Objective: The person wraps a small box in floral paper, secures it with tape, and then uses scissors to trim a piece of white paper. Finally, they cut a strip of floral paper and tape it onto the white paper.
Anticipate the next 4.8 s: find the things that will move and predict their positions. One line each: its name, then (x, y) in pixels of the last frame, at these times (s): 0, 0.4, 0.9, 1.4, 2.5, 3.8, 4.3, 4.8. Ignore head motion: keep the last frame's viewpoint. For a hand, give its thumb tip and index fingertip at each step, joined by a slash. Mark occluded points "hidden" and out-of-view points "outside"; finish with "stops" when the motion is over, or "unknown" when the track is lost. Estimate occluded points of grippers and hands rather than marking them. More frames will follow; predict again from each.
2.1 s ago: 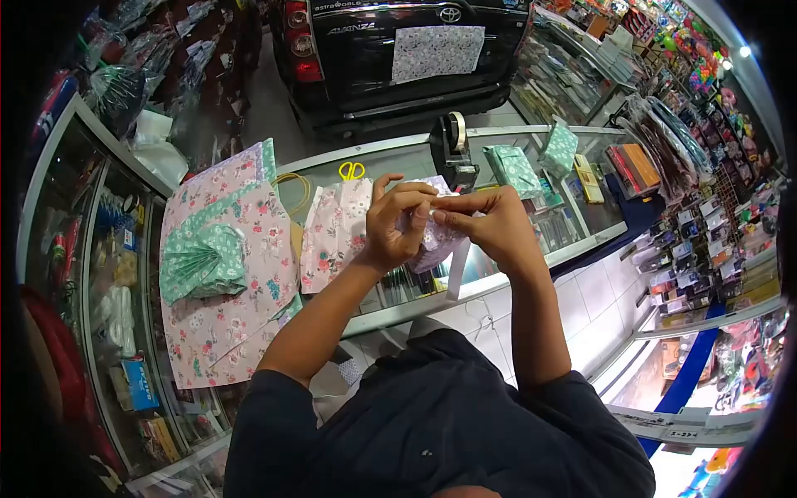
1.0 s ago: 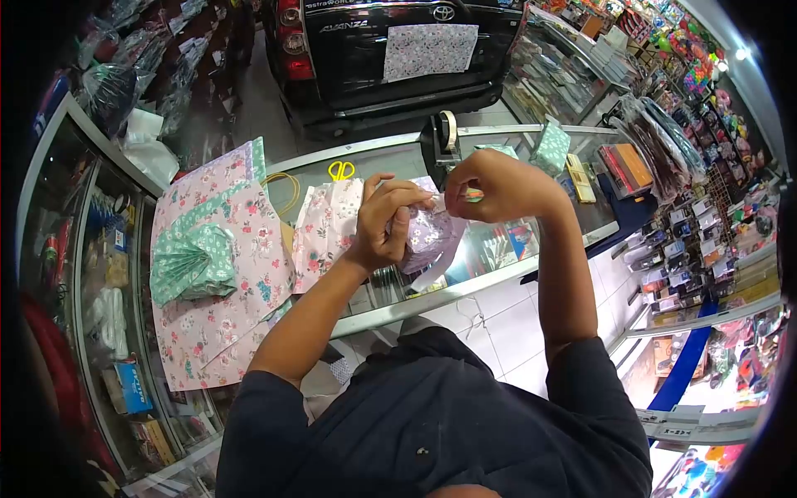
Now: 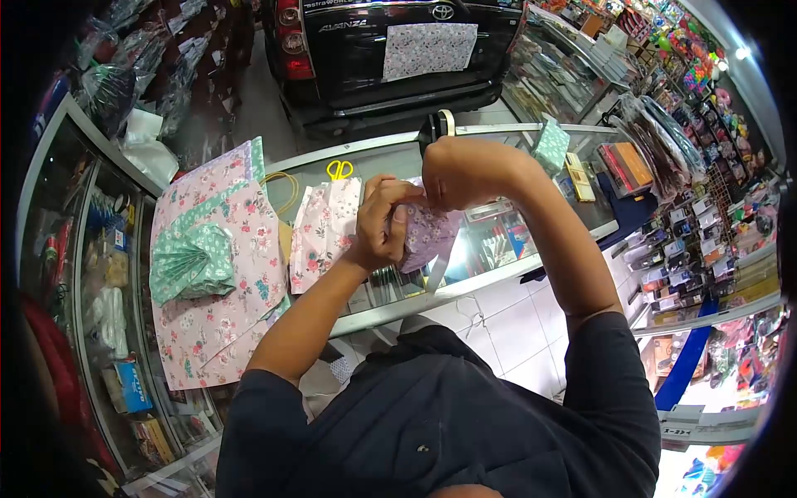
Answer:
purple floral wrapped box: (426, 232) (426, 230) (426, 227) (418, 223) (416, 215) (444, 215) (451, 210) (457, 228)
pink floral paper strip: (443, 255) (446, 248) (448, 243) (450, 243) (449, 226) (438, 221) (441, 216) (449, 220)
left hand: (404, 209)/(413, 192) (405, 209)/(415, 193) (407, 215)/(411, 191) (407, 211)/(385, 174) (367, 161)/(383, 154) (439, 255)/(359, 202) (458, 254)/(438, 202) (454, 241)/(438, 201)
right hand: (447, 203)/(439, 204) (444, 211)/(433, 194) (443, 208)/(425, 178) (440, 204)/(410, 175) (502, 258)/(499, 241) (476, 257)/(469, 193) (448, 261)/(476, 184) (477, 260)/(476, 204)

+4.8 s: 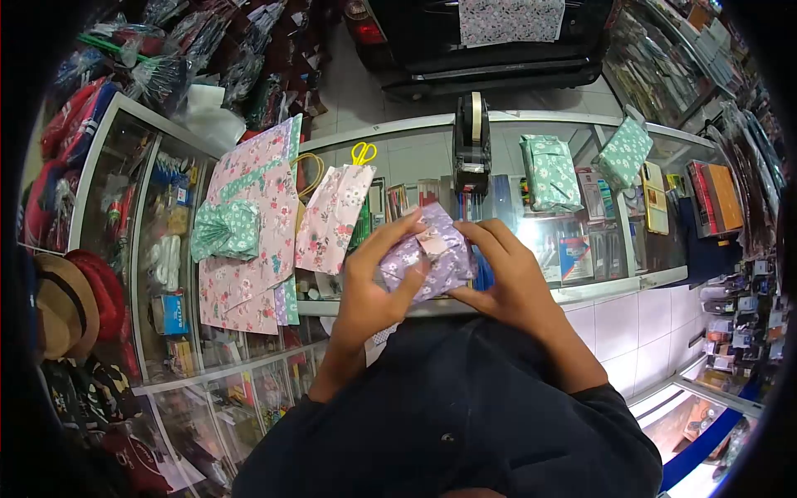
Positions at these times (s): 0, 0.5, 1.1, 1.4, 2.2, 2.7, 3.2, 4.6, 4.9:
purple floral wrapped box: (425, 254) (435, 279) (433, 274) (432, 271) (438, 284) (434, 273) (431, 271) (421, 252) (419, 252)
pink floral paper strip: (430, 239) (419, 227) (424, 234) (422, 213) (410, 195) (422, 186) (429, 233) (421, 225) (418, 220)
left hand: (423, 266)/(416, 216) (414, 224)/(424, 204) (413, 250)/(426, 228) (411, 254)/(425, 233) (425, 231)/(420, 236) (410, 207)/(408, 185) (410, 250)/(427, 229) (420, 261)/(408, 202) (434, 276)/(394, 195)
right hand: (457, 290)/(461, 227) (457, 303)/(466, 238) (451, 299)/(464, 232) (451, 297)/(463, 230) (466, 320)/(471, 259) (460, 309)/(468, 247) (456, 304)/(466, 241) (439, 243)/(448, 211) (438, 242)/(434, 219)

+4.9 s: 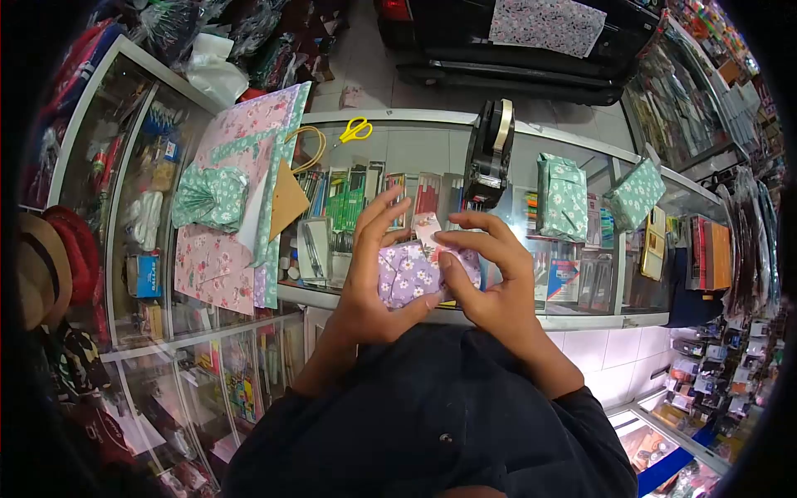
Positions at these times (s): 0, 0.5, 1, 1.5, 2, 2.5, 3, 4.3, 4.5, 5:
purple floral wrapped box: (426, 271) (429, 274) (433, 268) (436, 253) stops
pink floral paper strip: (427, 233) (426, 234) (433, 231) (437, 221) (437, 219) stops
left hand: (434, 295)/(408, 202) (432, 305)/(422, 231) (432, 299)/(436, 257) (439, 282)/(440, 238) (434, 279)/(441, 236) (433, 281)/(440, 236) stops
right hand: (445, 261)/(447, 237) (439, 260)/(448, 236) (458, 252)/(468, 223) (503, 177)/(506, 177) (497, 165)/(495, 184) (503, 163)/(497, 175) (500, 172)/(498, 187) (496, 189)/(495, 209) (493, 190)/(493, 207) (488, 195)/(484, 195)

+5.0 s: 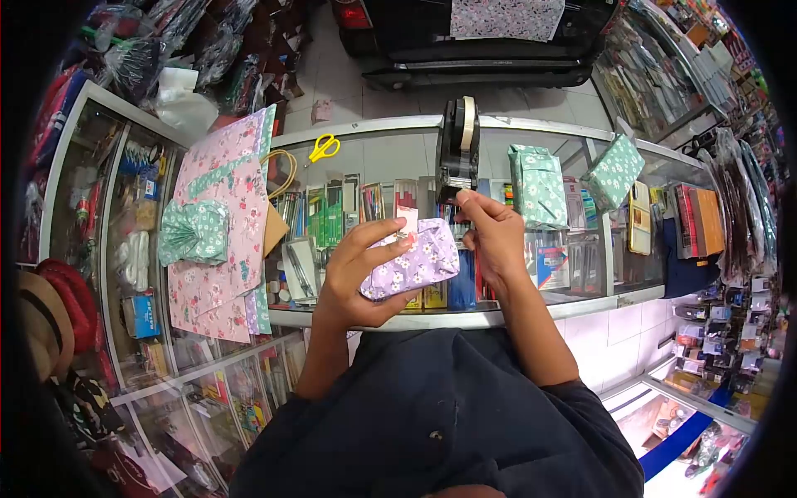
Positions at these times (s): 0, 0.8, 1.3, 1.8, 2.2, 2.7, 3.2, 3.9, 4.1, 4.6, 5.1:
piece of clear tape: hidden hidden hidden (461, 206) (459, 218) (424, 219) (415, 230) (401, 237) (396, 239) hidden hidden
left hand: (410, 289)/(407, 244) (410, 289)/(407, 243) (411, 287)/(407, 243) (409, 292)/(409, 242) (396, 292)/(403, 241) (397, 289)/(395, 244) (397, 289)/(397, 247) (402, 289)/(376, 238) (402, 289)/(376, 238) (404, 291)/(382, 245) (403, 294)/(387, 252)
right hand: (460, 196)/(457, 197) (459, 198)/(457, 193) (459, 196)/(453, 194) (464, 215)/(463, 210) (466, 219)/(464, 213) (446, 221)/(440, 206) (430, 226)/(422, 196) (423, 231)/(396, 171) (415, 233)/(391, 164) (408, 242)/(392, 181) (411, 246)/(406, 185)

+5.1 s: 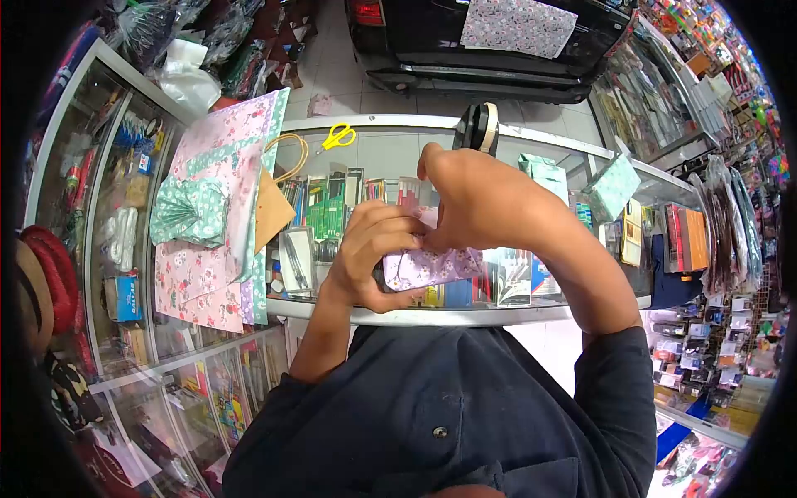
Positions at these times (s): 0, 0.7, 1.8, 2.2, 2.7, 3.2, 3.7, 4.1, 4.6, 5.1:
purple floral wrapped box: (431, 259) (431, 259) (429, 251) (426, 250) (397, 252) (417, 303) (363, 230) (329, 223) stops
pink floral paper strip: (428, 219) (430, 219) (429, 227) (424, 223) (398, 228) (405, 268) (365, 209) (335, 204) stops
left hand: (422, 287)/(416, 241) (418, 288)/(415, 244) (422, 288)/(412, 241) (415, 293)/(384, 207) (373, 297)/(373, 253) (381, 316)/(359, 278) (211, 275)/(167, 264) (212, 243)/(179, 223) (220, 231)/(188, 219) (216, 236)/(183, 236)
right hand: (437, 238)/(435, 178) (441, 238)/(445, 191) (469, 212)/(488, 196) (469, 276)/(476, 208) (464, 321)/(468, 218) (467, 335)/(437, 239) (385, 278)/(412, 207) (320, 270)/(347, 223) (259, 243)/(282, 236) (260, 236)/(279, 203)

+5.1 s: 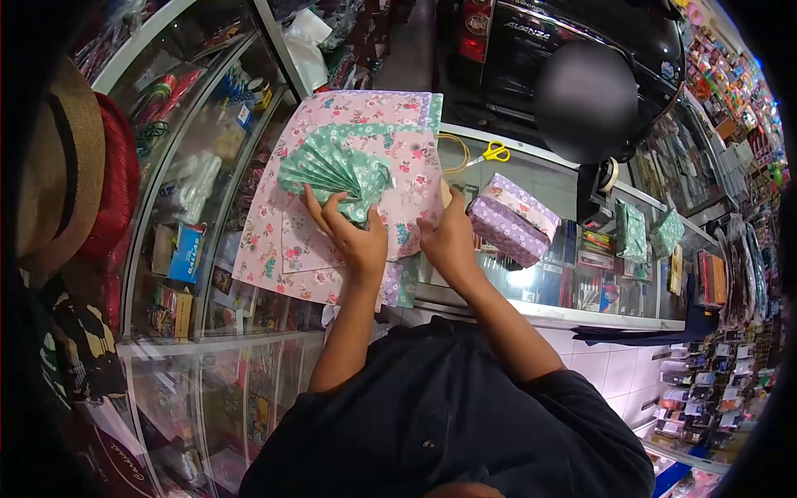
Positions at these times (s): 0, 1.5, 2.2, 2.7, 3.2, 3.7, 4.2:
purple floral wrapped box: (513, 220) (513, 220) (513, 220) (513, 220) (528, 228) (545, 237) (562, 246)
pink floral paper strip: (522, 208) (522, 208) (522, 208) (522, 208) (535, 215) (550, 223) (565, 232)
pink floral wrapping paper sheet: (374, 199) (551, 78) (344, 79) (542, 57) (530, 203) (529, 237) (492, 172)
left hand: (373, 206)/(344, 192) (369, 213)/(348, 194) (369, 206)/(340, 200) (378, 213)/(341, 184) (488, 293)/(496, 218) (445, 290)/(485, 265) (419, 259)/(423, 233)
right hand: (422, 218)/(447, 192) (553, 101)/(554, 80) (402, 102)/(380, 90) (583, 127)/(582, 100) (575, 260)/(570, 246) (541, 264)/(581, 213) (557, 291)/(608, 232)

